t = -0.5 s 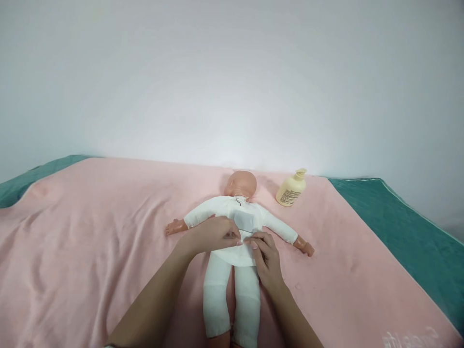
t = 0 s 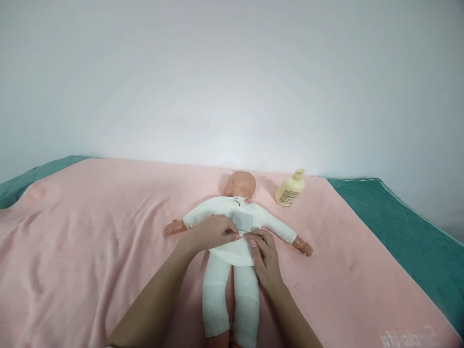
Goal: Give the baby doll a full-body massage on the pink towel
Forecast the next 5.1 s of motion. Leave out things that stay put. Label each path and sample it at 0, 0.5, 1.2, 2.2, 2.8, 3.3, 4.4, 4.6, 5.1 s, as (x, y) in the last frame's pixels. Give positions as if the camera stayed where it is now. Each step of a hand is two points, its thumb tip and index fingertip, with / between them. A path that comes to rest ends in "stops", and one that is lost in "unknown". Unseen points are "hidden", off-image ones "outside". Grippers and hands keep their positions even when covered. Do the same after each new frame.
right hand: (253, 240)/(243, 235) (254, 234)/(244, 233) (246, 208)/(241, 214) (246, 210)/(239, 206) (261, 228)/(251, 224) (252, 259)/(240, 257) (250, 246)/(240, 246) (254, 245)/(243, 242) (254, 241)/(245, 237)

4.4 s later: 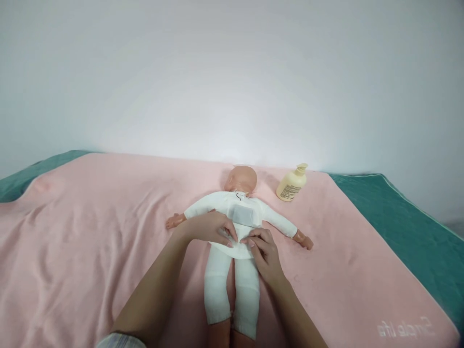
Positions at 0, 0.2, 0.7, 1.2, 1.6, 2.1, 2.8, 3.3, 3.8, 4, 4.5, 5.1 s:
left hand: (231, 245)/(236, 242) (232, 237)/(237, 235) (235, 232)/(237, 232) (242, 217)/(240, 224) (238, 205)/(241, 203) (239, 208)/(242, 202) (239, 208)/(240, 199) (239, 209)/(240, 196) (237, 267)/(241, 264) (230, 273)/(238, 261) (233, 255)/(239, 249) (235, 246)/(240, 238)
right hand: (251, 240)/(240, 239) (254, 238)/(244, 235) (255, 235)/(245, 231) (257, 223)/(247, 225) (252, 199)/(244, 203) (248, 205)/(243, 205) (247, 205)/(242, 200) (254, 207)/(248, 201) (254, 254)/(241, 253) (249, 251)/(238, 254) (253, 245)/(241, 242) (252, 242)/(243, 235)

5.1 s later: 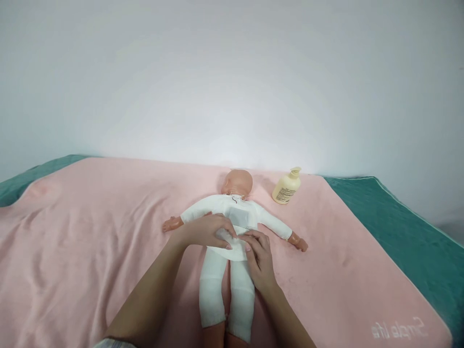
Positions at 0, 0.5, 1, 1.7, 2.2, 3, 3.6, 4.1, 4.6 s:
left hand: (231, 248)/(236, 240) (231, 241)/(236, 233) (238, 220)/(232, 227) (237, 209)/(236, 210) (235, 208)/(235, 208) (235, 209)/(236, 203) (229, 259)/(236, 253) (228, 262)/(233, 257) (228, 251)/(235, 245)
right hand: (247, 244)/(238, 237) (247, 242)/(240, 233) (252, 221)/(242, 222) (243, 205)/(238, 211) (242, 206)/(236, 208) (248, 207)/(241, 203) (249, 250)/(238, 252) (240, 247)/(235, 258) (244, 240)/(235, 244)

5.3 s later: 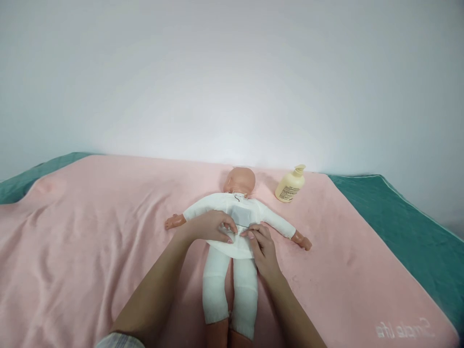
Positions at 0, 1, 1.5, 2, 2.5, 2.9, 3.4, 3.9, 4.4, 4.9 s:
left hand: (231, 240)/(237, 234) (237, 206)/(237, 209) (239, 209)/(240, 208) (237, 210)/(239, 204) (236, 209)/(237, 202) (236, 209)/(237, 202) (236, 208)/(237, 202) (238, 230)/(242, 228) (238, 262)/(242, 259) (234, 257)/(239, 252)
right hand: (251, 232)/(240, 234) (255, 209)/(247, 211) (244, 205)/(239, 210) (245, 205)/(239, 205) (246, 206)/(240, 203) (245, 206)/(239, 204) (245, 206)/(240, 200) (259, 223)/(248, 222) (255, 253)/(244, 256) (250, 247)/(240, 251)

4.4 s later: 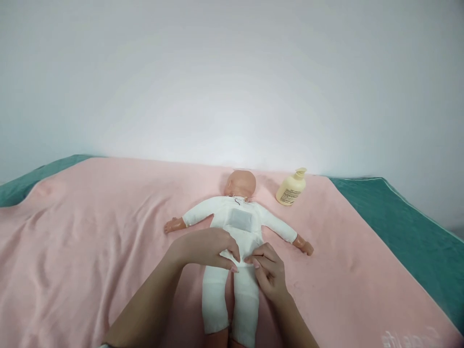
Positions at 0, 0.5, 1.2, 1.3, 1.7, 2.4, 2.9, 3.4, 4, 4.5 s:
left hand: (238, 269)/(242, 265) (234, 263)/(240, 258) (235, 252)/(240, 249) (234, 247)/(240, 244) (232, 247)/(238, 242) (237, 226)/(240, 230) (237, 210)/(240, 209) stops
right hand: (256, 259)/(244, 262) (251, 253)/(240, 256) (251, 248)/(241, 245) (252, 247)/(243, 242) (250, 244)/(241, 240) (255, 232)/(247, 229) (248, 206)/(243, 211) (248, 213)/(243, 209) (246, 214)/(242, 207) (245, 214)/(241, 206)

